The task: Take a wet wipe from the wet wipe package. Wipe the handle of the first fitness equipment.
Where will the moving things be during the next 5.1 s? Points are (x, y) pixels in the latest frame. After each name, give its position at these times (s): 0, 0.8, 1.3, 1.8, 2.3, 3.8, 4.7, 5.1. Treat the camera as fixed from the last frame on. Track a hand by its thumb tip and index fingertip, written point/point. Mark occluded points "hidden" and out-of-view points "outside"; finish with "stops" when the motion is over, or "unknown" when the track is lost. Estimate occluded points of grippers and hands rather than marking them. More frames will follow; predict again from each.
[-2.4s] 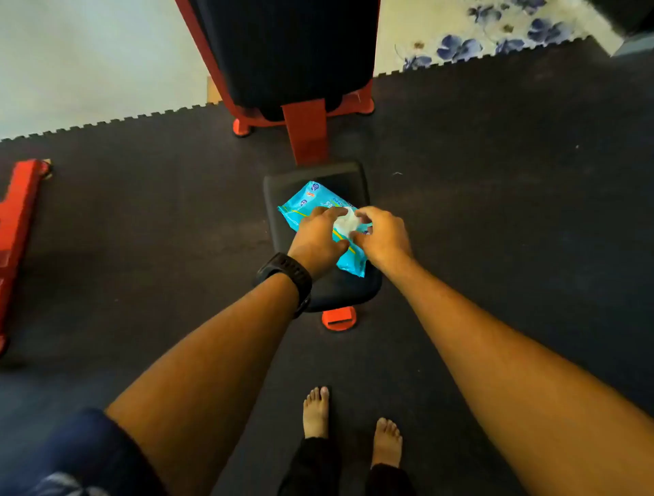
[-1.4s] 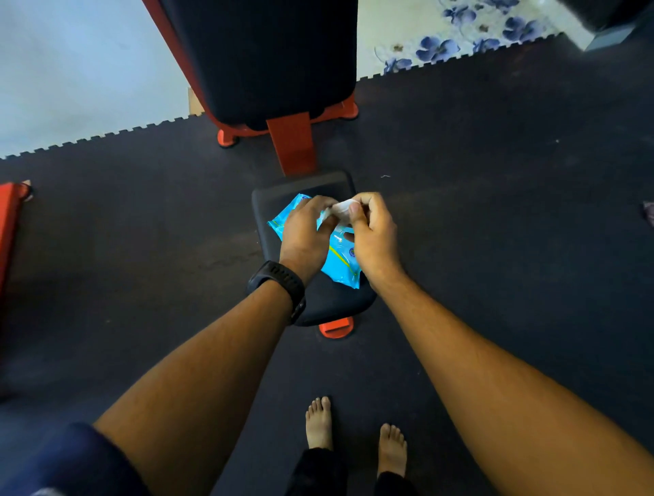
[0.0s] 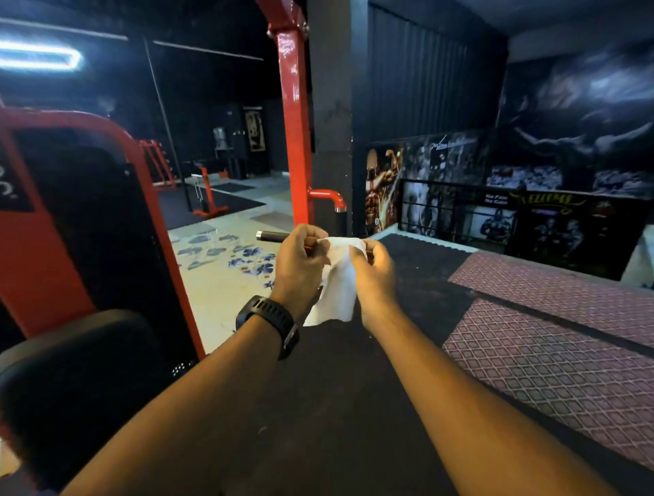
white wet wipe: (336, 280) (360, 225) (339, 223) (350, 228) (376, 245) (386, 234) stops
left hand: (321, 244)/(324, 241) (345, 218)/(345, 208) (330, 220)/(337, 199) (348, 215)/(346, 202) (370, 230)/(369, 236) (368, 215)/(370, 216) (378, 225)/(374, 223) (378, 226)/(380, 220)
right hand: (354, 247)/(353, 243) (370, 216)/(368, 213) (346, 216)/(346, 215) (362, 209)/(360, 207) (384, 227)/(389, 223) (394, 218)/(397, 224) (398, 229)/(404, 218) (401, 229)/(402, 217)

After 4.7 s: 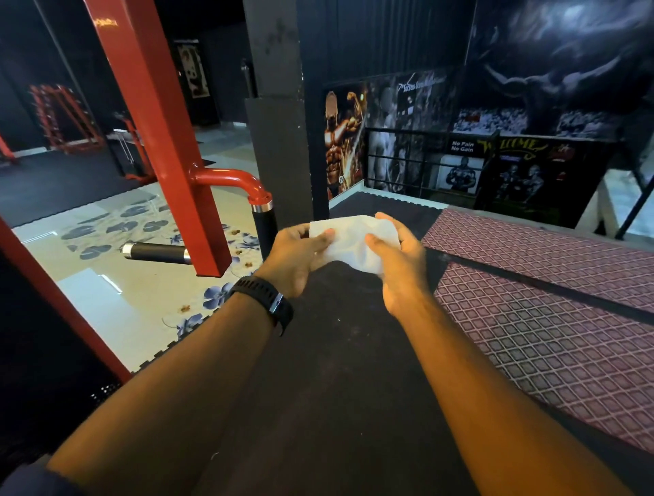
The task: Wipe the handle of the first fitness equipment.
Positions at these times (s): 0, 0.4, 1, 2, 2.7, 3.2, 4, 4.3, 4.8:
white wet wipe: (352, 242) (353, 248) (345, 238) (294, 269) (270, 220) (265, 221) (266, 224) (269, 225) (267, 213)
left hand: (332, 233)/(325, 227) (331, 234)/(335, 223) (327, 224)/(334, 227) (278, 240)/(278, 229) (251, 227)/(258, 185) (235, 219)/(250, 176) (230, 212)/(254, 174) (226, 213)/(255, 174) (223, 209)/(259, 172)
right hand: (368, 239)/(377, 218) (372, 240)/(373, 218) (353, 232)/(354, 228) (297, 252)/(305, 243) (261, 228)/(268, 225) (257, 230)/(274, 211) (262, 233)/(272, 215) (260, 245)/(261, 223) (267, 219)/(275, 204)

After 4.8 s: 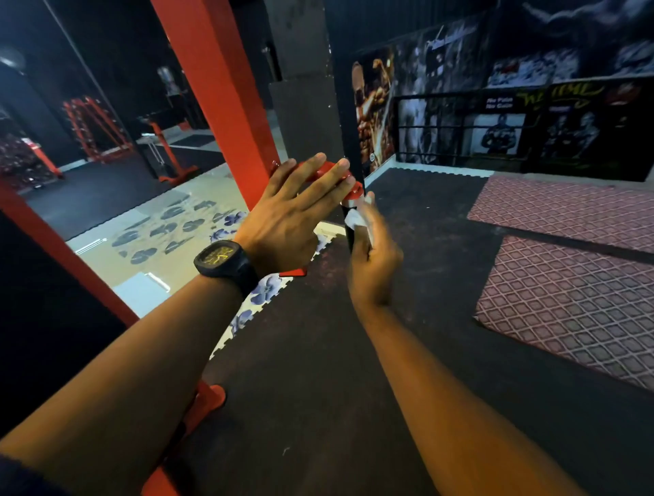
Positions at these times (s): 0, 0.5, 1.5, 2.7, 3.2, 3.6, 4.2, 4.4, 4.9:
white wet wipe: (358, 220) (374, 224) (373, 220) (362, 223) (359, 232) (367, 217) (369, 243) (369, 245) (372, 239)
left hand: (308, 222)/(348, 172) (311, 220)/(347, 168) (317, 224)/(349, 168) (325, 233)/(348, 167) (337, 233)/(354, 168) (327, 234)/(349, 169) stops
right hand: (360, 228)/(364, 209) (377, 223)/(366, 219) (373, 217)/(358, 211) (361, 248)/(343, 224) (371, 238)/(377, 211) (363, 219)/(377, 198) (371, 224)/(359, 210) (369, 227)/(357, 215) (370, 253)/(381, 226)

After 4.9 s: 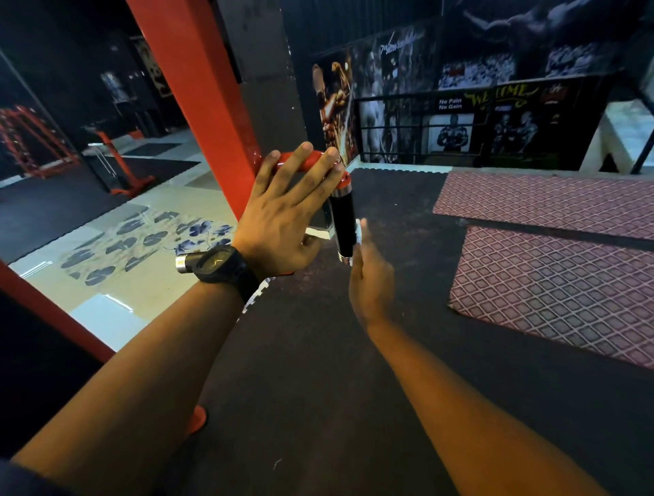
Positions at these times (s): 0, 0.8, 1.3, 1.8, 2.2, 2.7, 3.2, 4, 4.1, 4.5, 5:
white wet wipe: (359, 232) (357, 218) (350, 216) (342, 215) (348, 211) (356, 207) (365, 203) (352, 181) (354, 196) (359, 224) (357, 226)
right hand: (358, 246)/(367, 218) (357, 206)/(338, 198) (346, 241)/(345, 207) (345, 240)/(325, 217) (348, 240)/(327, 222) (349, 252)/(330, 234) (367, 213)/(372, 196) (354, 209)/(360, 179) (352, 210)/(354, 183) (355, 250)/(361, 221) (355, 261)/(357, 230)

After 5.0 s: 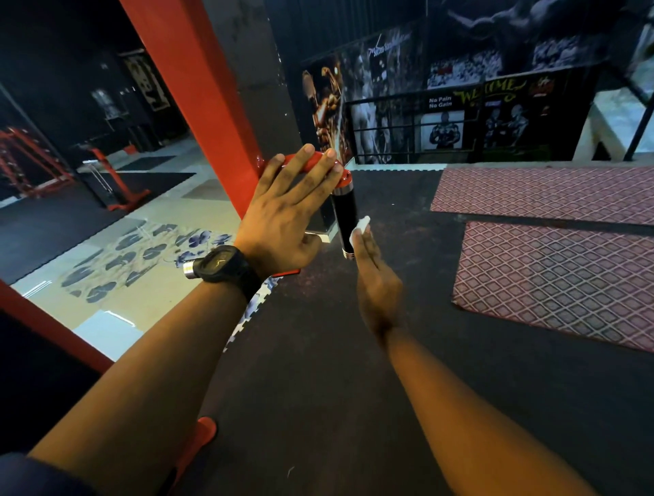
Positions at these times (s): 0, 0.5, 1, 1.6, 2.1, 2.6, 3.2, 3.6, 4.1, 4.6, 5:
white wet wipe: (361, 227) (353, 230) hidden hidden hidden (362, 221) (358, 210) (358, 230) (365, 232) (355, 247) (338, 228)
left hand: (313, 229)/(335, 161) (318, 226)/(335, 160) (322, 219)/(337, 154) (324, 217)/(343, 152) (325, 218)/(343, 154) (325, 218)/(342, 155) (321, 223)/(339, 158) (317, 223)/(335, 158) (318, 224)/(335, 159) (320, 223)/(336, 158) (326, 223)/(339, 158)
right hand: (361, 262)/(362, 231) (361, 250)/(340, 231) (361, 247)/(336, 230) (351, 237)/(336, 217) (359, 242)/(340, 225) (355, 241)/(375, 219) (347, 226)/(367, 205) (344, 235)/(371, 214) (364, 242)/(368, 223) (353, 250)/(350, 240) (337, 253)/(333, 238)

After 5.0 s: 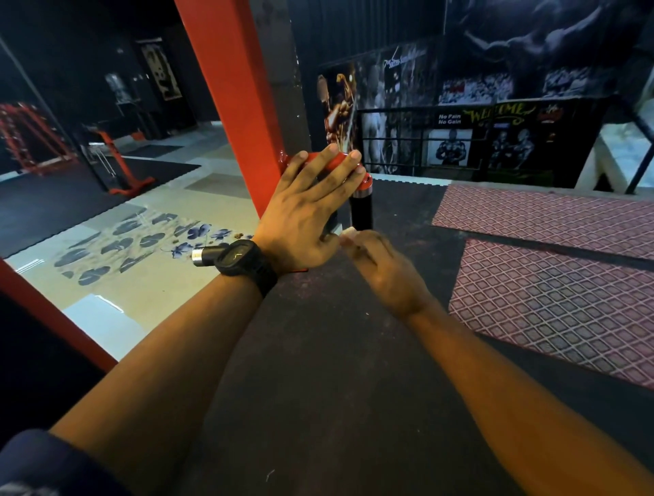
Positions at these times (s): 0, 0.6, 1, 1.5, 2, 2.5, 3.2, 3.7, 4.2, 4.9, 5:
white wet wipe: (348, 233) (352, 209) (358, 207) (356, 238) (372, 210) (378, 215) (354, 294) (308, 312) (212, 299) (202, 267) (211, 265)
left hand: (339, 227)/(357, 163) (335, 225)/(360, 162) (336, 226)/(361, 162) (340, 226)/(363, 161) (336, 224)/(363, 159) (335, 227)/(359, 161) (336, 233)/(359, 168) (294, 296)/(302, 234) (189, 326)/(157, 278) (191, 301)/(187, 267) (193, 296)/(190, 264)
right hand: (345, 258)/(342, 242) (349, 226)/(348, 214) (356, 216)/(359, 210) (360, 246)/(362, 248) (380, 226)/(376, 219) (379, 214)/(382, 200) (366, 287)/(352, 278) (309, 312)/(306, 292) (228, 311)/(214, 285) (211, 293)/(203, 272) (218, 295)/(207, 272)

